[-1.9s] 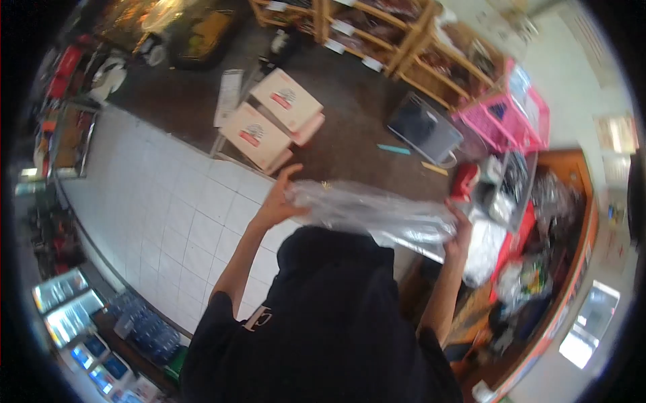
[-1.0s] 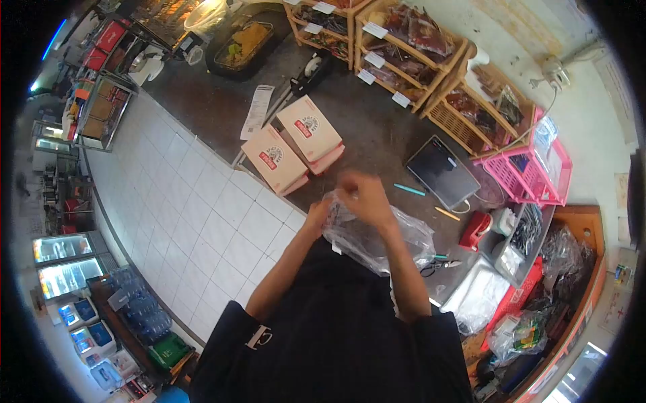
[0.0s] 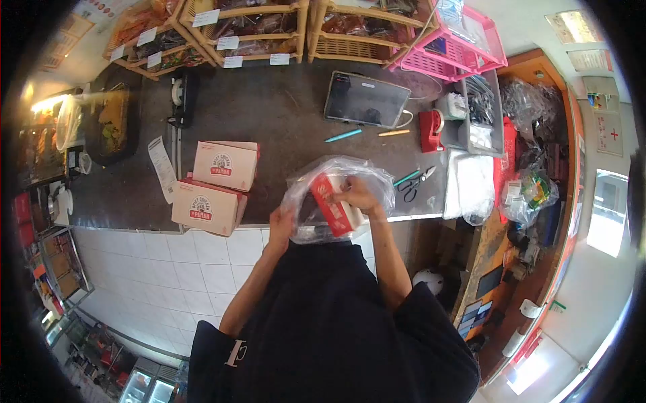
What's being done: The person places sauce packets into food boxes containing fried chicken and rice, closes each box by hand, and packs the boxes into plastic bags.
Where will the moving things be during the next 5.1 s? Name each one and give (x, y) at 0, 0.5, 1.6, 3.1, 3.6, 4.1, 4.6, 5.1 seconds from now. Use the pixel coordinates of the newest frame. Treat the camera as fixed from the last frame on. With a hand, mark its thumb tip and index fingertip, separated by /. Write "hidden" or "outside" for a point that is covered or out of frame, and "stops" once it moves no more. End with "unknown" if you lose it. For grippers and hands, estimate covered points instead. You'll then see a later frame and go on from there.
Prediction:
clear plastic carrier bag: (338, 198) (323, 187) (314, 196) (327, 198) (334, 199) (338, 204) (328, 201) (327, 197)
cream and red food box: (336, 203) (347, 178) (324, 195) (344, 191) (344, 191) (344, 191) hidden hidden
cream and red food box: (225, 165) (225, 165) (225, 165) (225, 165) (225, 165) (271, 170) (330, 182) (348, 183)
left hand: (293, 203)/(296, 208) (289, 199)/(287, 191) (285, 200)/(283, 194) (279, 204)/(276, 199) (288, 215)/(292, 212) (279, 211)/(281, 210) (282, 207)/(290, 205) (289, 210)/(290, 202)
right hand: (331, 205)/(337, 178) (330, 186)/(349, 162) (306, 216)/(310, 176) (350, 197)/(359, 165) (241, 187)/(231, 144) (273, 209)/(283, 151) (326, 193)/(351, 164) (334, 199)/(353, 166)

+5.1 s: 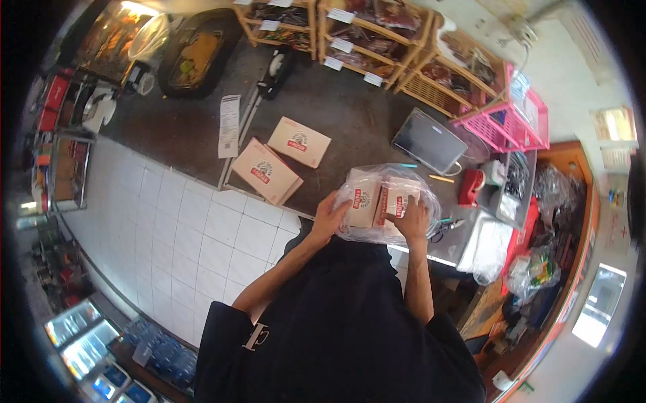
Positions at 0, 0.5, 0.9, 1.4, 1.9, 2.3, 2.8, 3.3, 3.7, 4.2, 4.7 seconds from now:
clear plastic carrier bag: (386, 204) (381, 210) (374, 222) (366, 242) (370, 221) (397, 204) (394, 207) (385, 202) (383, 204) (391, 199) (410, 205)
cream and red food box: (265, 170) (260, 168) (306, 174) (332, 182) (369, 183) (409, 247) (375, 197) (369, 194) stops
cream and red food box: (299, 141) (299, 141) (299, 141) (299, 141) (299, 141) (299, 141) (299, 141) (299, 141) (299, 142) (390, 204) (404, 207)
left hand: (349, 202)/(351, 197) (337, 216)/(339, 207) (337, 214)/(330, 192) (331, 192)/(332, 174) (334, 196)/(335, 182) (351, 212)/(344, 195) (341, 202)/(341, 195) (344, 207)/(345, 199) (338, 214)/(339, 210) (342, 179)/(343, 176) (351, 188)/(350, 190)
right hand: (385, 211)/(410, 189) (250, 191)/(253, 157) (301, 188)/(318, 138) (331, 193)/(360, 141) (363, 194)/(396, 149) (398, 254)/(420, 218) (363, 200)/(391, 190) (389, 201)/(408, 194) (296, 161)/(296, 120) (383, 225)/(416, 185) (393, 218)/(429, 205)

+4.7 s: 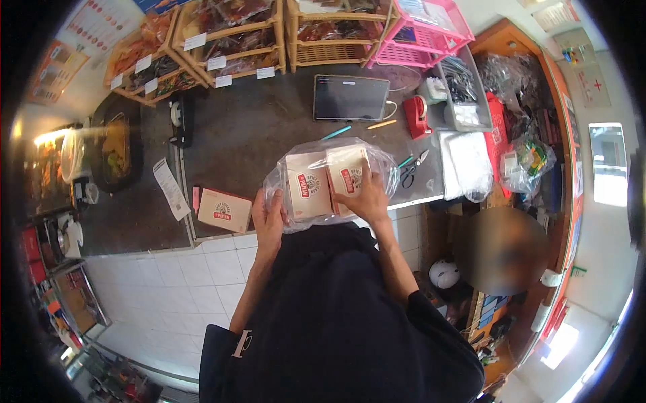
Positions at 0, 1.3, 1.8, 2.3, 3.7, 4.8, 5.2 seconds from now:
clear plastic carrier bag: (328, 183) (351, 185) (308, 191) (338, 181) (453, 143) stops
cream and red food box: (224, 211) (220, 201) (315, 210) (316, 188) stops
bunch of clear disposable gloves: hidden hidden hidden hidden (460, 118) (513, 106) (476, 124)
left hand: (277, 192)/(280, 193) (287, 228)/(289, 215) (283, 223)/(284, 208) (272, 218)/(273, 196) unknown
right hand: (341, 193)/(371, 161) (233, 246)/(220, 183) (306, 220)/(319, 177) (380, 177)/(403, 151) (465, 119)/(470, 114) (520, 111)/(518, 110) (492, 129)/(487, 128)

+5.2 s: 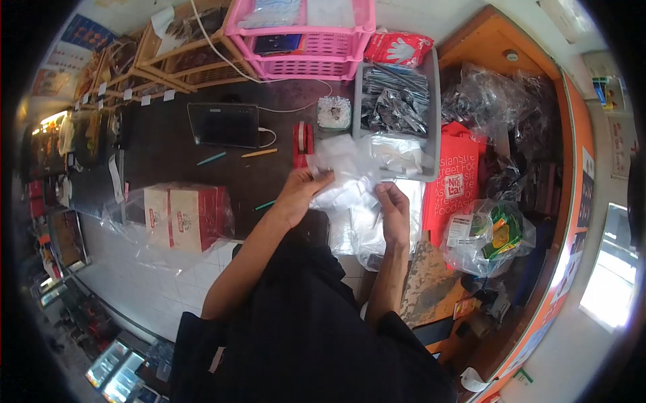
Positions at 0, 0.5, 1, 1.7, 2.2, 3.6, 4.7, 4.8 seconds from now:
bunch of clear disposable gloves: (343, 176) (308, 177) (313, 188) (312, 181) (287, 184) (303, 185) (285, 187) (286, 186)
left hand: (332, 176)/(338, 174) (310, 182)/(310, 177) (323, 193)/(318, 186) (318, 181)/(319, 178) (277, 184)/(279, 181) (296, 173)/(296, 165) (274, 183)/(274, 173) (272, 184)/(273, 173)
right hand: (382, 188)/(378, 183) (349, 180)/(352, 169) (328, 194)/(327, 184) (328, 188)/(327, 189) (383, 155)/(391, 152) (336, 182)/(338, 172) (417, 148)/(423, 140) (423, 150)/(429, 143)

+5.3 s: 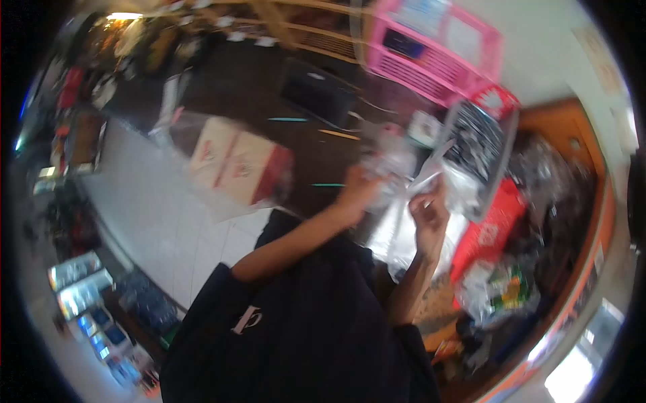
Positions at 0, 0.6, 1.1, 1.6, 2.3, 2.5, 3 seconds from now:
clear plastic carrier bag: (230, 164) (220, 160) (207, 147) (230, 159) (210, 156) (213, 156) (235, 158)
bunch of clear disposable gloves: (389, 166) (276, 164) hidden hidden hidden hidden hidden
left hand: (389, 178)/(386, 167) (175, 136)/(169, 127) (146, 149)/(155, 135) (138, 138)/(147, 129) (143, 148)/(158, 131) (164, 158)/(165, 120) (225, 157)/(225, 150)
right hand: (421, 199)/(424, 198) (258, 187)/(260, 176) (232, 160)/(235, 157) (207, 178)/(219, 175) (169, 162)/(182, 137) (166, 153)/(175, 131) (168, 176)/(176, 145)

